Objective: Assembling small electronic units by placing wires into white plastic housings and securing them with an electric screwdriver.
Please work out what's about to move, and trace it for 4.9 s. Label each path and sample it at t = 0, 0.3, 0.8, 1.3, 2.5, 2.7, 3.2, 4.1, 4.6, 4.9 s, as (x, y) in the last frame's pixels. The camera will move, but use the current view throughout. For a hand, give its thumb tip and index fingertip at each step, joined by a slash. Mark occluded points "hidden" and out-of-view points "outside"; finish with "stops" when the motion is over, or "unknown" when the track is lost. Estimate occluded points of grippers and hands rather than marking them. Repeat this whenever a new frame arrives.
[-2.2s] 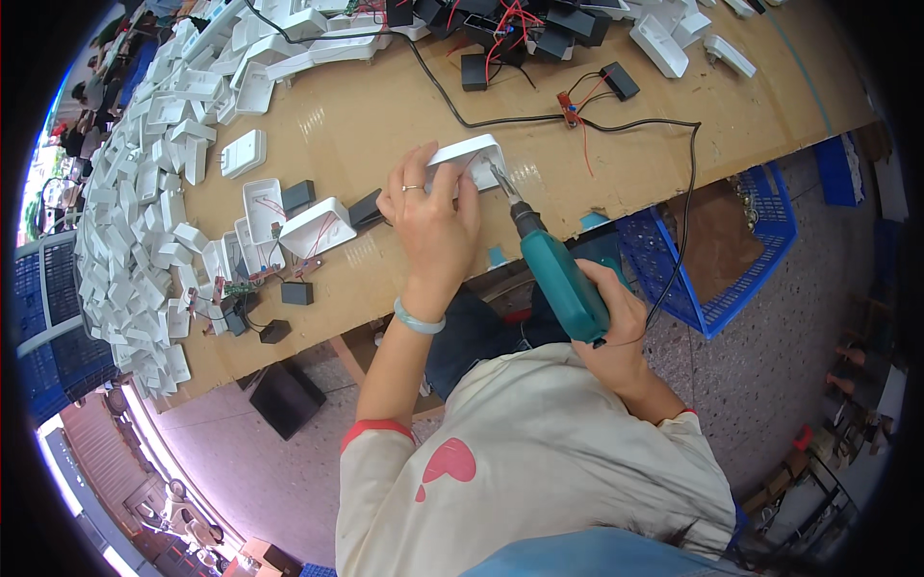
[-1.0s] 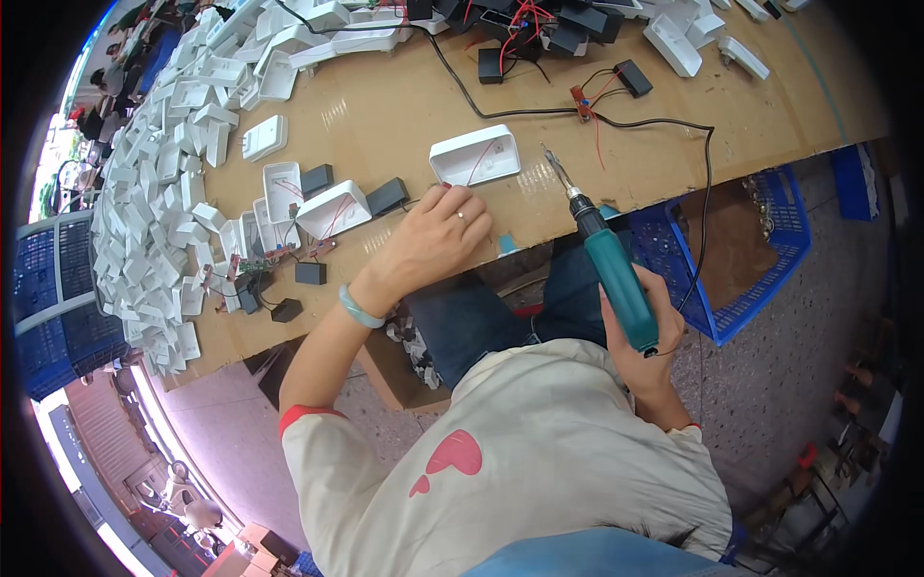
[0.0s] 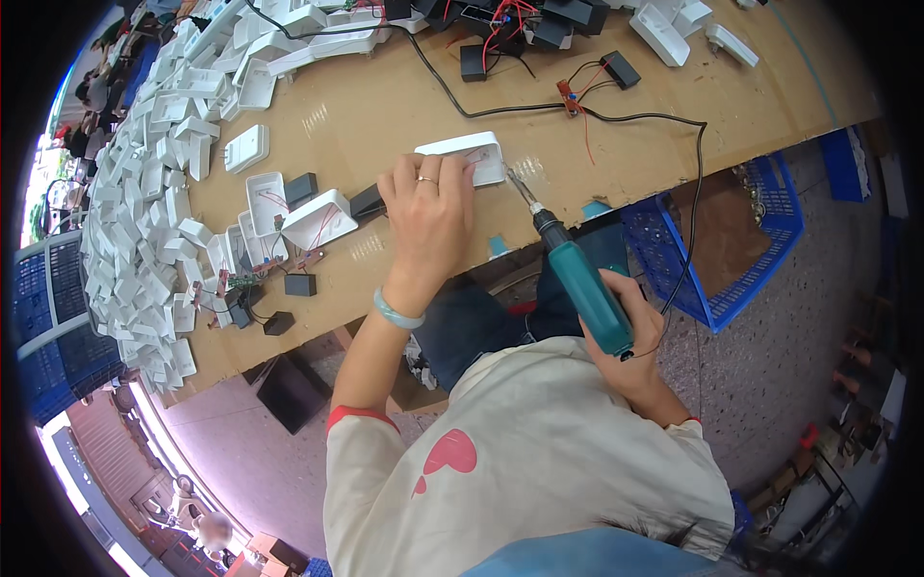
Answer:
teal soldering gun: (585, 288) (561, 281) (565, 262) (563, 265) (556, 263) (558, 264) (568, 270) (618, 259) (642, 252) (666, 240)
white plastic housing: (461, 160) (461, 162) (476, 160) (474, 160) (478, 158) (478, 158) (475, 158) (332, 204) (327, 213) (327, 213)
white plastic housing: (245, 147) (245, 147) (245, 147) (245, 147) (245, 147) (245, 147) (245, 147) (245, 147) (269, 108) (479, 157)
circuit board with black capacitor and wires: (370, 203) (374, 209) (378, 208) (378, 207) (379, 207) (380, 207) (380, 206) (323, 196) (295, 193) (295, 193)
left hand: (467, 173)/(460, 167) (469, 175)/(460, 169) (480, 175)/(473, 169) (480, 172)/(473, 166) (483, 172)/(478, 165) (482, 173)/(477, 164) (482, 173)/(474, 164) (316, 165)/(282, 174) (286, 114)/(267, 104) (435, 174)/(437, 134)
right hand: (585, 307)/(595, 273) (571, 311)/(575, 266) (575, 295)/(579, 251) (577, 294)/(577, 249) (573, 295)/(576, 251) (575, 296)/(576, 250) (580, 299)/(583, 253) (597, 267)/(613, 249) (621, 259)/(641, 240) (642, 253)/(663, 230)

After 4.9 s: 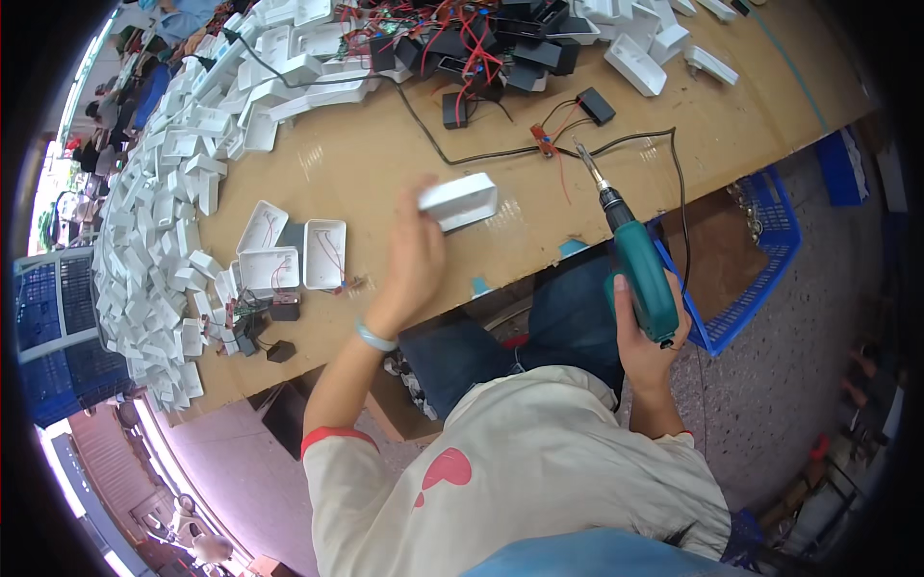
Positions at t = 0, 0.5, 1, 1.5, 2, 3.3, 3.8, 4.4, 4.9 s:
teal soldering gun: (642, 271) (668, 270) (691, 277) (665, 284) (577, 297) (563, 275) (561, 275) (562, 279) (566, 283)
white plastic housing: (459, 202) (491, 194) (477, 197) (477, 197) (473, 194) (480, 191) stops
circuit board with black capacitor and wires: (580, 117) (580, 117) (589, 105) (403, 239) (392, 279) stops
left hand: (424, 217)/(423, 180) (487, 202)/(459, 151) (578, 100)/(572, 100) (399, 149)/(407, 145) (480, 204)/(480, 197) stops
right hand: (619, 285)/(638, 262) (643, 282)/(664, 265) (661, 284)/(681, 271) (638, 298)/(658, 278) (581, 314)/(589, 284) (579, 299)/(574, 262) (580, 302)/(575, 264) stops

